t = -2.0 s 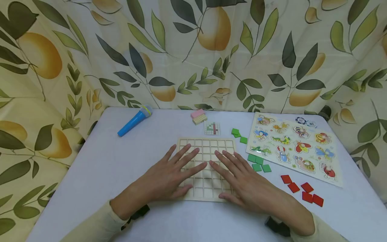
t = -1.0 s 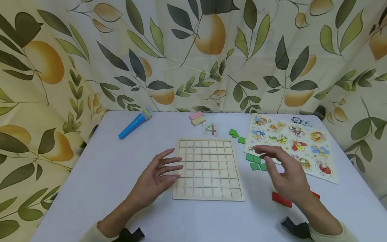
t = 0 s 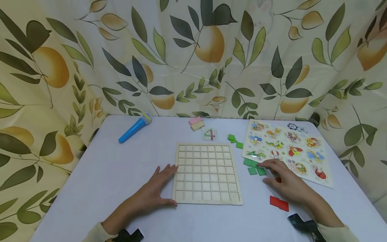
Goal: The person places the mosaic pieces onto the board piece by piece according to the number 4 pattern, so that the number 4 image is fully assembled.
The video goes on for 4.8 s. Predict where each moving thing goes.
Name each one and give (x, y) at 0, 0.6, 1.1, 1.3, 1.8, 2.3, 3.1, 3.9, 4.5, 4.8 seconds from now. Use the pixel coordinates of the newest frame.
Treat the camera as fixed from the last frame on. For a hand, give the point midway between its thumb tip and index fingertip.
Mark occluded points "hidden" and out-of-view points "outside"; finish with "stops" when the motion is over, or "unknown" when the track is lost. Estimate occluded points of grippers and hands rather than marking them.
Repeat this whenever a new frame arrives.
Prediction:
green square tile: (261, 171) (261, 172) (261, 171) (260, 170) (240, 158) (216, 148) (210, 147) stops
right hand: (266, 172) (268, 172) (268, 172) (266, 171) (247, 160) (224, 150) (217, 147) (236, 141) (261, 165) (261, 170)

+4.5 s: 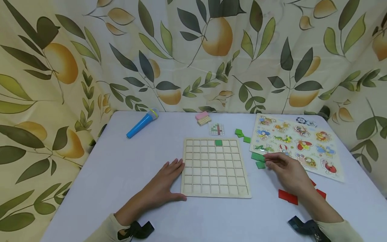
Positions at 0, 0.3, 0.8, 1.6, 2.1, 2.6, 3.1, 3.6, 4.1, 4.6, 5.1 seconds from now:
green square tile: (261, 165) (261, 165) (260, 165) (260, 166) (260, 165) (252, 159) (228, 150) (213, 148) stops
right hand: (270, 159) (269, 165) (270, 167) (269, 166) (269, 166) (261, 161) (237, 152) (220, 149) (219, 148) (221, 145) (262, 133)

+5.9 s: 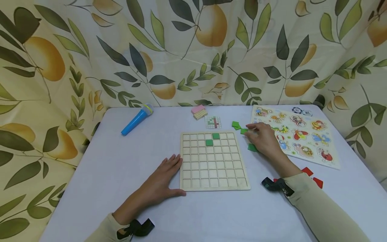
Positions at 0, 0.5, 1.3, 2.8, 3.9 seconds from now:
bright green square tile: (244, 131) (244, 131) (242, 131) (204, 150) (202, 150)
right hand: (252, 130) (251, 131) (249, 131) (210, 150) (209, 151)

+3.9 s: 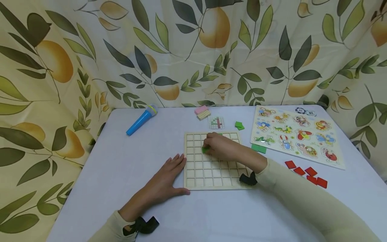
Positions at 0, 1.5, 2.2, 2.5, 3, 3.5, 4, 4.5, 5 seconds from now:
bright green square tile: (238, 124) (238, 124) (238, 124) (238, 124) (238, 124) (238, 124) (231, 130) (206, 150) (199, 157)
right hand: (212, 151) (263, 139) (250, 129) (247, 125) (245, 123) (246, 125) (238, 131) (214, 150) (206, 157)

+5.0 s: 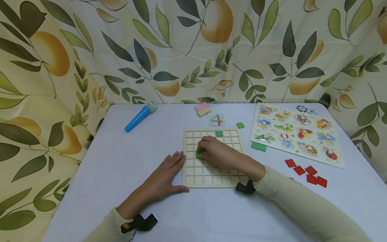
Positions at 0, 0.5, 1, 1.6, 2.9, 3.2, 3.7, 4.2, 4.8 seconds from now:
green square tile: (263, 147) (263, 147) (263, 147) (263, 147) (264, 149) (265, 149) (264, 150) (263, 149) (228, 154)
right hand: (206, 155) (205, 157) (240, 144) (271, 147) (269, 151) (270, 151) (270, 152) (269, 151) (235, 156)

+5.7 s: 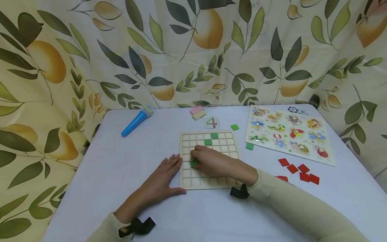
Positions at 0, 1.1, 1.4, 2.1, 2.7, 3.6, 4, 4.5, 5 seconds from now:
bright green square tile: (235, 127) (235, 127) (235, 127) (235, 127) (235, 128) (228, 129) (213, 153) (203, 163) (203, 163)
right hand: (200, 165) (240, 123) (247, 122) (244, 125) (243, 127) (237, 130) (221, 153) (212, 164) (212, 165)

